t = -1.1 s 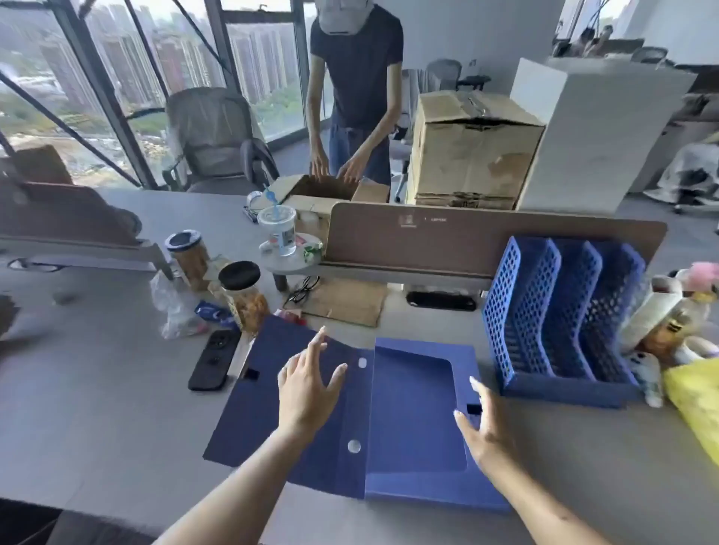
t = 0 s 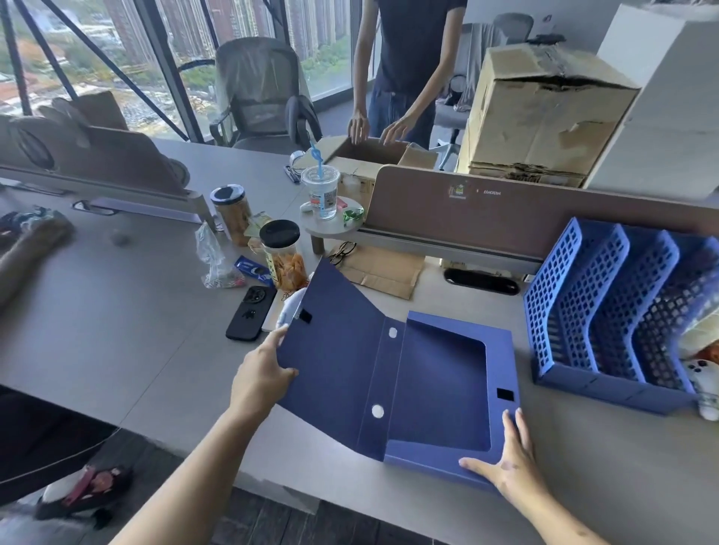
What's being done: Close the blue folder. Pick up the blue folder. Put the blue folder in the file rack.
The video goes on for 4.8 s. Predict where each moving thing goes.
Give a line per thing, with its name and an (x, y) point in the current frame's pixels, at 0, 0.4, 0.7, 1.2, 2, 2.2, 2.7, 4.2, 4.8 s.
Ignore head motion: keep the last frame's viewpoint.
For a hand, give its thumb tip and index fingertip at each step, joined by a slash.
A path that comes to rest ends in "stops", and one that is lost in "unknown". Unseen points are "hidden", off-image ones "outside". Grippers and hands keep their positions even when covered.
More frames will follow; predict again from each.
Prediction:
blue box folder: (410, 388) (426, 393) (440, 394) (445, 386) (454, 396) (456, 397) (454, 399) (491, 345) (648, 335)
left hand: (292, 371)/(287, 324) (366, 337)/(368, 321) (408, 353)/(404, 335) (440, 376)/(387, 349) (463, 404)/(411, 360) (464, 405)/(412, 360) (464, 407)/(413, 361) (486, 383)/(450, 308) (639, 344)/(593, 274)
right hand: (460, 460)/(507, 411) (452, 404)/(475, 367) (444, 350)/(450, 326) (470, 394)/(491, 350) (503, 426)/(522, 398) (502, 426)/(524, 400) (501, 427)/(523, 404) (564, 346)/(566, 348) (716, 347)/outside

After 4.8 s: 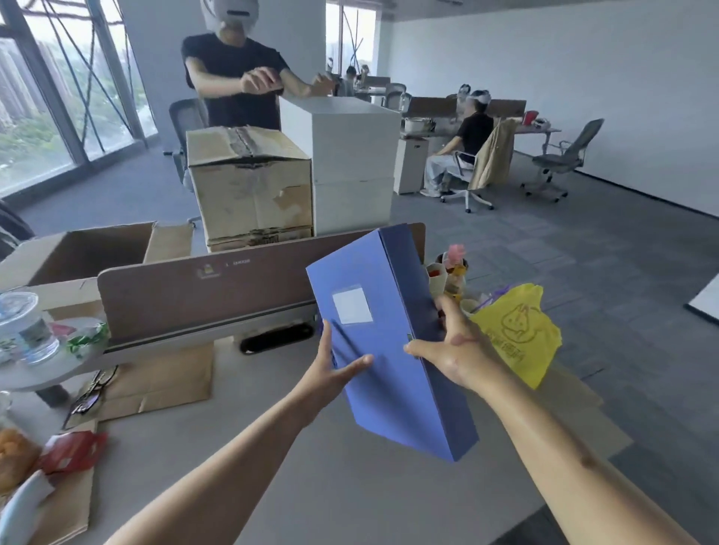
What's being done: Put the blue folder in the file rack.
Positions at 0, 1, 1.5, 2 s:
blue box folder: (388, 340) (371, 274) (363, 283) (356, 303)
left hand: (374, 361)/(333, 313) (369, 280)/(338, 226) (363, 302)/(335, 244) (354, 315)/(333, 268)
right hand: (406, 346)/(424, 313) (374, 321)/(397, 294) (360, 337)/(383, 317) (355, 361)/(373, 341)

